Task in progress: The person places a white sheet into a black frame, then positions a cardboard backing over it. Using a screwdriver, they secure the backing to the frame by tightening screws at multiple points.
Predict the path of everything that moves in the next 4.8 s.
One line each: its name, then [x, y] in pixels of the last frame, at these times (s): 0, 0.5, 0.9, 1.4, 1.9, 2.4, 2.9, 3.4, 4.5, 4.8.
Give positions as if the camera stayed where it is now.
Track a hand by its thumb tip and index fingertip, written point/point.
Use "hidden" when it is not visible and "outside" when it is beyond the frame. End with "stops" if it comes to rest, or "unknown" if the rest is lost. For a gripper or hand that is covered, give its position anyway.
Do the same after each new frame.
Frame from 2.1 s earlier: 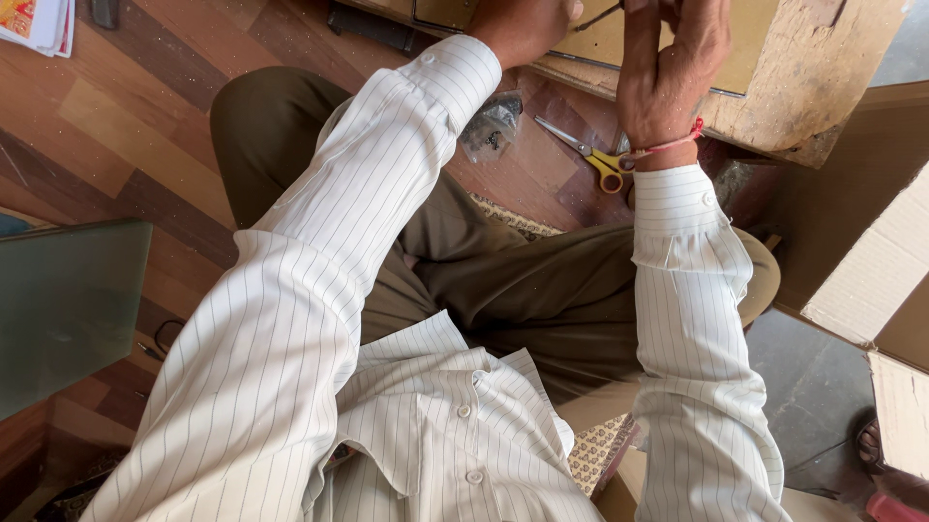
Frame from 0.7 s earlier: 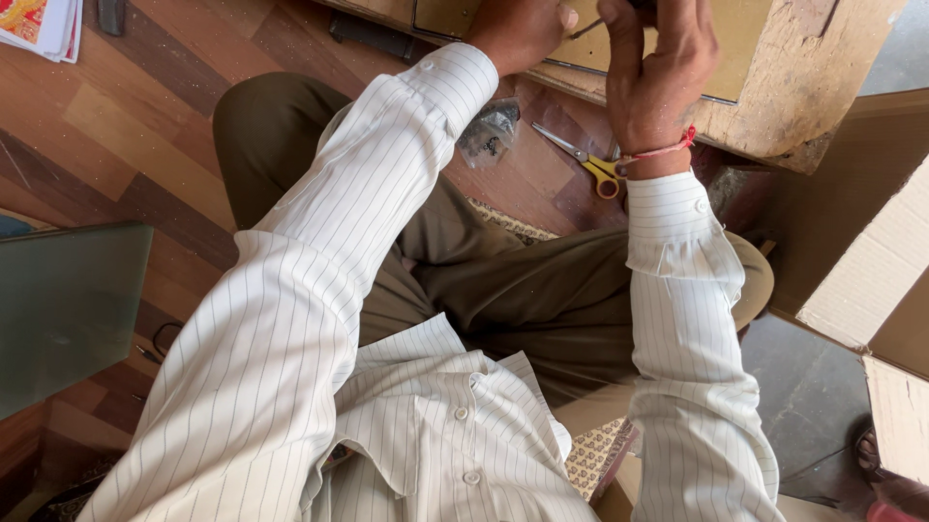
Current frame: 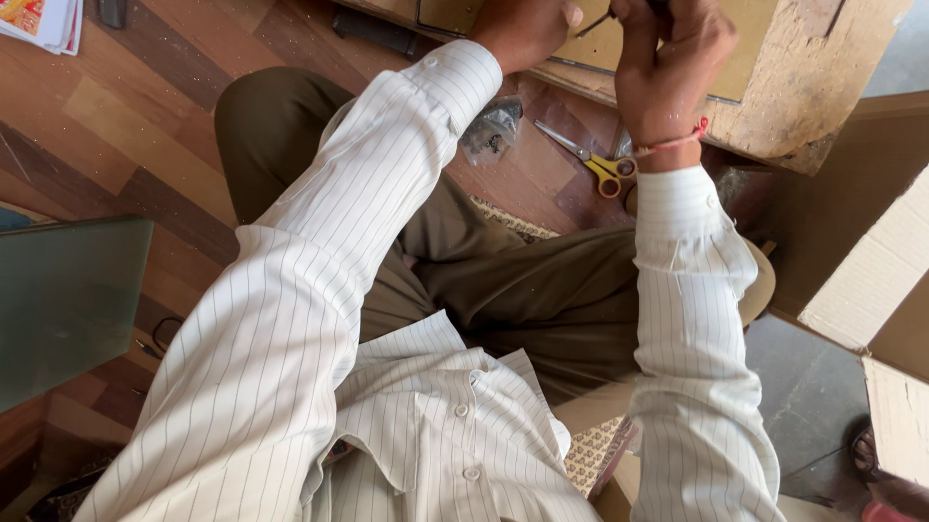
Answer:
black-handled screwdriver: [613, 12] [615, 9] [617, 13] [638, 15] [791, 80] [760, 67] [762, 67] stops
left hand: [574, 12]/[559, 11] [576, 9]/[558, 6] [572, 10]/[560, 7] [573, 10]/outside [681, 68]/[685, 35] [669, 67]/[664, 45] [671, 67]/[665, 46] [671, 65]/[684, 38] [675, 70]/[696, 38] [677, 67]/[699, 37]
right hand: outside outside outside [696, 2]/[699, 24] [834, 72]/[830, 71] [794, 66]/[789, 68] [800, 59]/[790, 64] [798, 46]/[812, 55] [791, 52]/[833, 31] [787, 46]/[835, 37]

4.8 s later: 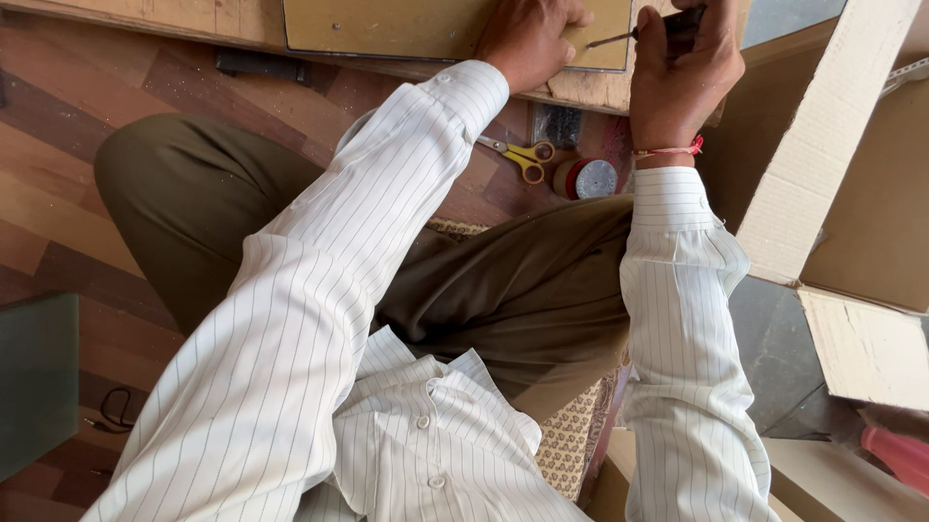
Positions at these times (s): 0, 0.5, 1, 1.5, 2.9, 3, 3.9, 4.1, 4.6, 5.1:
right hand: [648, 9]/outside [654, 4]/outside [665, 20]/outside [653, 0]/[683, 2] [646, 0]/[680, 2] [646, 9]/outside [652, 5]/outside outside [647, 4]/outside outside

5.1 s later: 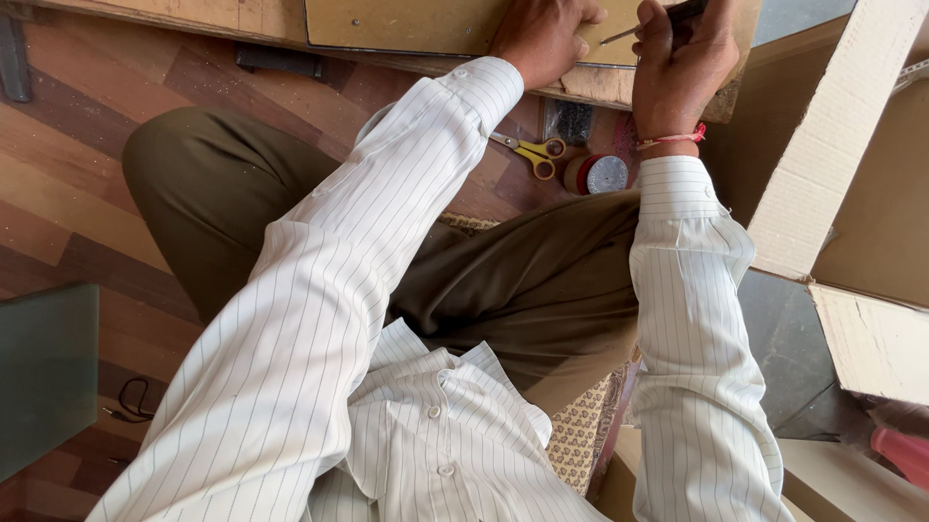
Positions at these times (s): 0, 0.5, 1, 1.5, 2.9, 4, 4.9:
black-handled screwdriver: [647, 25] [648, 25] [676, 28] [489, 3] outside outside outside
left hand: [585, 47]/[595, 15] [587, 45]/[599, 13] [578, 13]/outside unknown
right hand: outside outside outside/[714, 4] outside outside outside outside

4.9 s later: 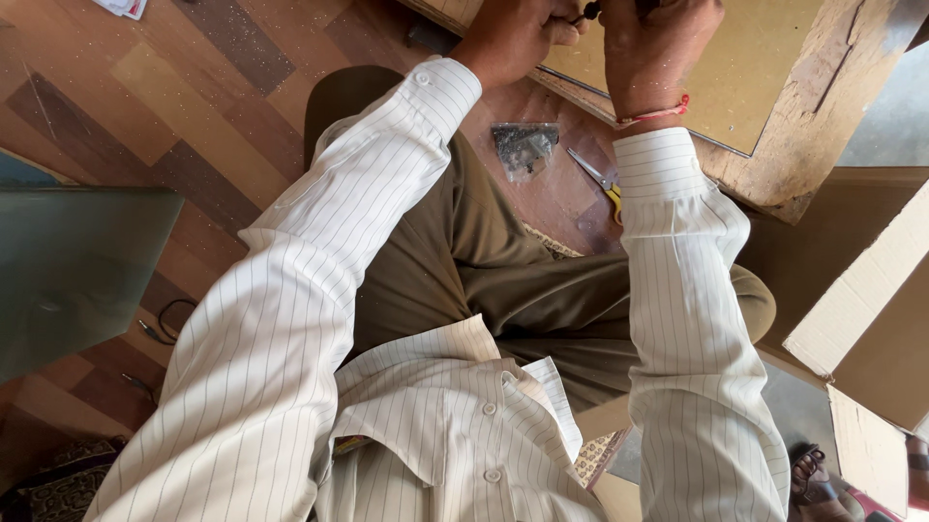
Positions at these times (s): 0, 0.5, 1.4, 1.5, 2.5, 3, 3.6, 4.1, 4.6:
black-handled screwdriver: [592, 10] [592, 11] [594, 14] [590, 12] [589, 10] [588, 14] [602, 177] [699, 123] [741, 129]
black frame with tan cardboard backing: [704, 43] [704, 43] [704, 43] [704, 43] [704, 43] [704, 43] [664, 41] [658, 52] [675, 99]
left hand: [579, 29]/[573, 27] [583, 28]/[566, 23] [581, 36]/[570, 30] [579, 32]/[568, 30] [577, 28]/[564, 28] [573, 34]/[557, 30] outside [535, 106]/[527, 97] [598, 100]/[594, 120]
right hand: outside/[618, 6] outside/[617, 8] outside/[628, 6] outside/[625, 12] outside outside [635, 133]/[633, 136] [698, 106]/[696, 106] [768, 96]/[769, 96]

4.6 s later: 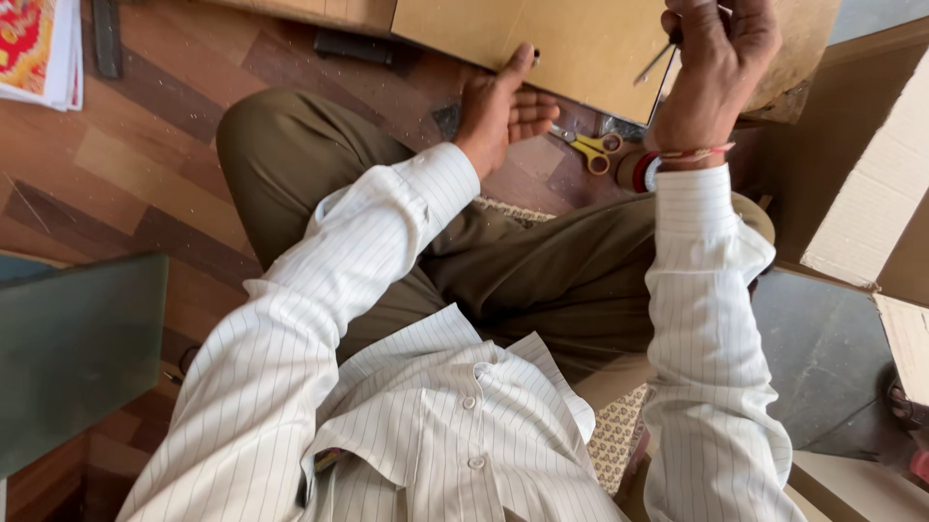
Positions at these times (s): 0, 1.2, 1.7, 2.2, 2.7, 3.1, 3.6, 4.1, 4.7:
black-handled screwdriver: [676, 38] [582, 52] [589, 51] [597, 48] [589, 53] [588, 37] [577, 28] stops
left hand: [525, 53]/[535, 74] [538, 14]/outside [526, 46]/[539, 32] [539, 55]/[536, 46] [542, 49]/[539, 45] [546, 40]/[548, 36] [554, 46]/[548, 43] [553, 44]/[543, 45] [553, 52]/[545, 47]
right hand: outside [592, 35]/outside [594, 42]/outside [606, 40]/outside [592, 44]/[633, 2] [599, 32]/outside [596, 4]/[612, 12] [597, 7]/[604, 17] [591, 10]/[602, 11]

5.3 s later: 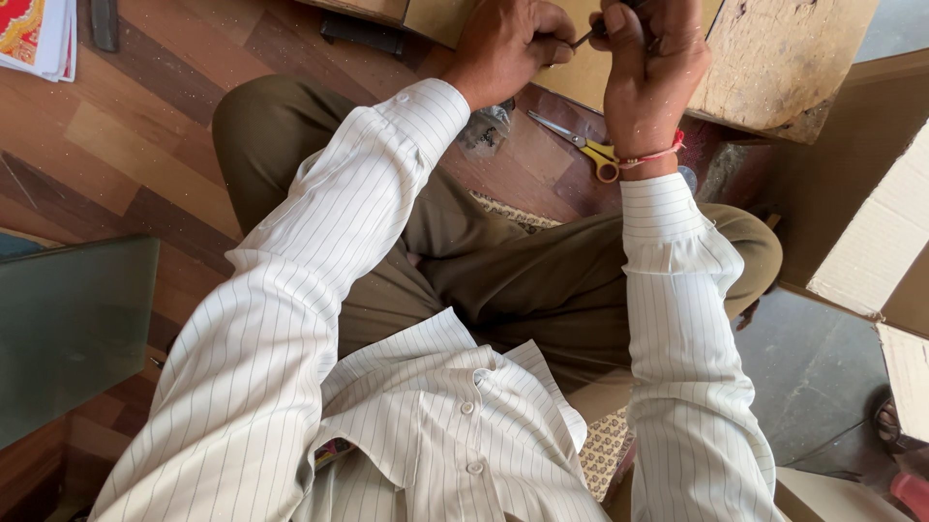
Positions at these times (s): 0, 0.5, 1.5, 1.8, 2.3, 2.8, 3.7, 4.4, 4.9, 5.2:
black-handled screwdriver: [598, 28] [602, 27] [601, 32] [600, 29] [598, 32] [696, 51] [656, 29] [642, 25] stops
black frame with tan cardboard backing: [581, 29] [581, 29] [581, 29] [581, 29] [581, 29] [603, 45] [607, 11] stops
left hand: [570, 54]/[564, 42] [572, 51]/[565, 43] [573, 53]/[560, 47] [573, 52]/[564, 47] [571, 56]/[560, 52] [538, 93]/[551, 70] [568, 40]/[573, 42] [575, 26]/[575, 21] [574, 24]/[576, 18] [567, 28]/[568, 21]
right hand: [614, 6]/outside [609, 2]/outside [597, 7]/outside [597, 5]/outside [599, 2]/outside [733, 9]/outside [665, 1]/outside stops

